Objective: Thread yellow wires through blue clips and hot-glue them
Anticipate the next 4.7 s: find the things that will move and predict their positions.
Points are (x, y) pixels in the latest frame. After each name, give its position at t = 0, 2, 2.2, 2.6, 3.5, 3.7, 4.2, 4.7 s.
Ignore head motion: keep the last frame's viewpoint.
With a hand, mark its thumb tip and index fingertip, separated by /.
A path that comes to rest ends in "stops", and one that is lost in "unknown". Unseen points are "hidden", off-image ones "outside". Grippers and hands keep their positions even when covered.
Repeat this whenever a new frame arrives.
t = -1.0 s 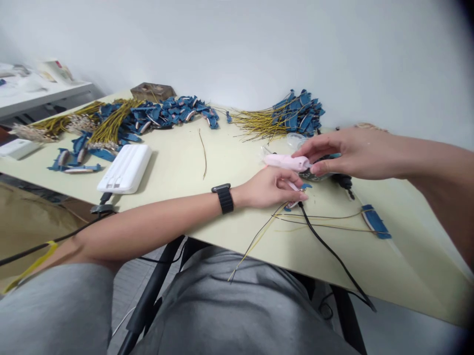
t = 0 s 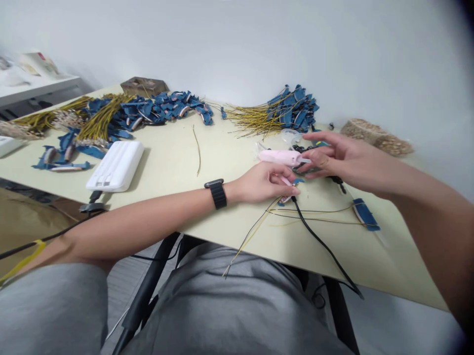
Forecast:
pink hot glue gun: (283, 160) (293, 150) (295, 148) (292, 149) (291, 149) (292, 149) (317, 139) (341, 136)
blue clip with yellow wires: (288, 193) (248, 145) (249, 143) (257, 146) (254, 152) (254, 152) (254, 152) (252, 148)
left hand: (303, 195)/(294, 186) (256, 135)/(245, 135) (256, 133)/(243, 137) (262, 134)/(256, 143) (259, 144)/(255, 146) (260, 145)/(255, 147) (259, 144)/(254, 146) (258, 137)/(248, 141)
right hand: (301, 155)/(296, 143) (282, 162)/(284, 176) (283, 161)/(285, 172) (286, 161)/(286, 161) (284, 160)/(286, 158) (285, 162)/(283, 162) (304, 152)/(308, 168) (310, 152)/(318, 153)

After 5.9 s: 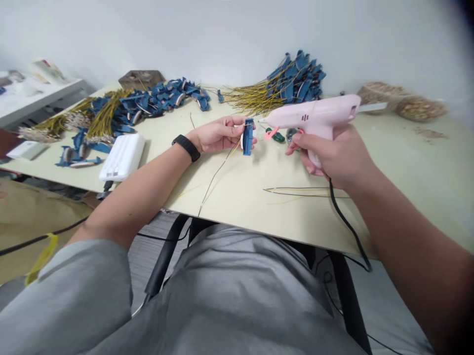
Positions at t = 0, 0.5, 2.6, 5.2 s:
left hand: (253, 127)/(251, 128) (248, 133)/(253, 131) (246, 136)/(253, 135) (246, 137)/(253, 136)
right hand: (289, 140)/(298, 141) (284, 144)/(291, 148) unknown

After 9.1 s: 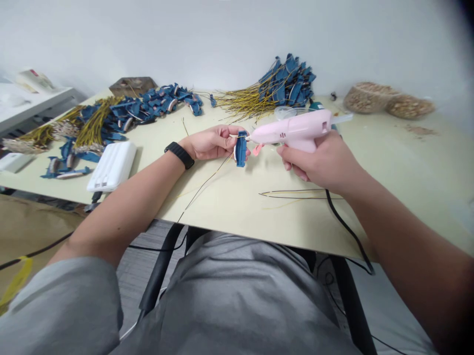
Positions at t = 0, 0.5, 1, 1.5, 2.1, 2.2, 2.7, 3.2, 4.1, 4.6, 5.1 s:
pink hot glue gun: (295, 131) (297, 130) (293, 135) (291, 136) (289, 137) (288, 138) (293, 134) (292, 135) (305, 123) (302, 125) (302, 125)
blue clip with yellow wires: (241, 149) (241, 148) (242, 145) (242, 140) (243, 136) (243, 135) (242, 136) (246, 136) (206, 147) (205, 157) (203, 168)
left hand: (242, 145)/(247, 142) (243, 144)/(247, 140) (243, 141)/(245, 137) (242, 134)/(244, 130) (245, 130)/(243, 125) (244, 131)/(243, 125) (242, 132)/(240, 124) (245, 131)/(243, 123) (219, 121)/(215, 131) unknown
right hand: (276, 154)/(289, 163) (275, 153)/(285, 159) (273, 158)/(282, 162) (273, 159)/(277, 159) (273, 159)/(278, 161) (273, 161)/(280, 165) (272, 157)/(287, 161) (272, 157)/(285, 161) (281, 148)/(289, 152) stops

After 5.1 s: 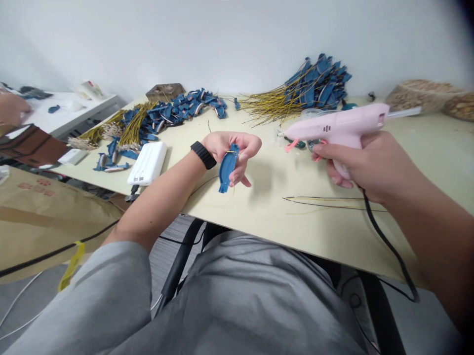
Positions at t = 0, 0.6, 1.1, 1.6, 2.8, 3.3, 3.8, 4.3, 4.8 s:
pink hot glue gun: (341, 128) (340, 129) (340, 129) outside (468, 151) stops
blue clip with yellow wires: (227, 169) (232, 173) (234, 175) (249, 170) (261, 163) (264, 163) (265, 166) (263, 165) (260, 162)
left hand: (230, 144)/(242, 151) (228, 156)/(243, 156) (256, 148)/(248, 155) (248, 161)/(254, 160) (260, 154)/(265, 151) (267, 155)/(269, 150) (273, 156)/(273, 151) (260, 157)/(267, 153) (265, 153)/(266, 147)
right hand: (308, 153)/(317, 158) (308, 154)/(317, 158) (309, 155)/(318, 159) outside (435, 213)/(448, 212) (270, 162)/(275, 160) (267, 164)/(277, 165) (309, 126)/(340, 141) (269, 184)/(273, 174)

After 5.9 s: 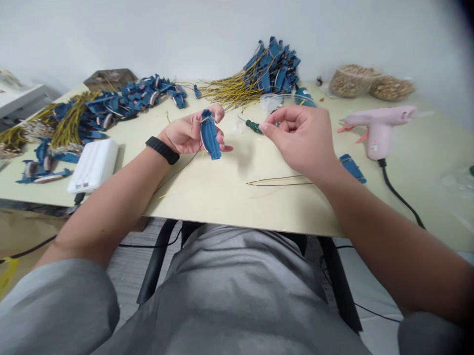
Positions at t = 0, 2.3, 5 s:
blue clip with yellow wires: (210, 135) (219, 149) (222, 150)
blue clip with yellow wires: (353, 169) (353, 169) (309, 163)
left hand: (207, 126)/(212, 125) (210, 142)/(223, 139) (216, 142)/(226, 136)

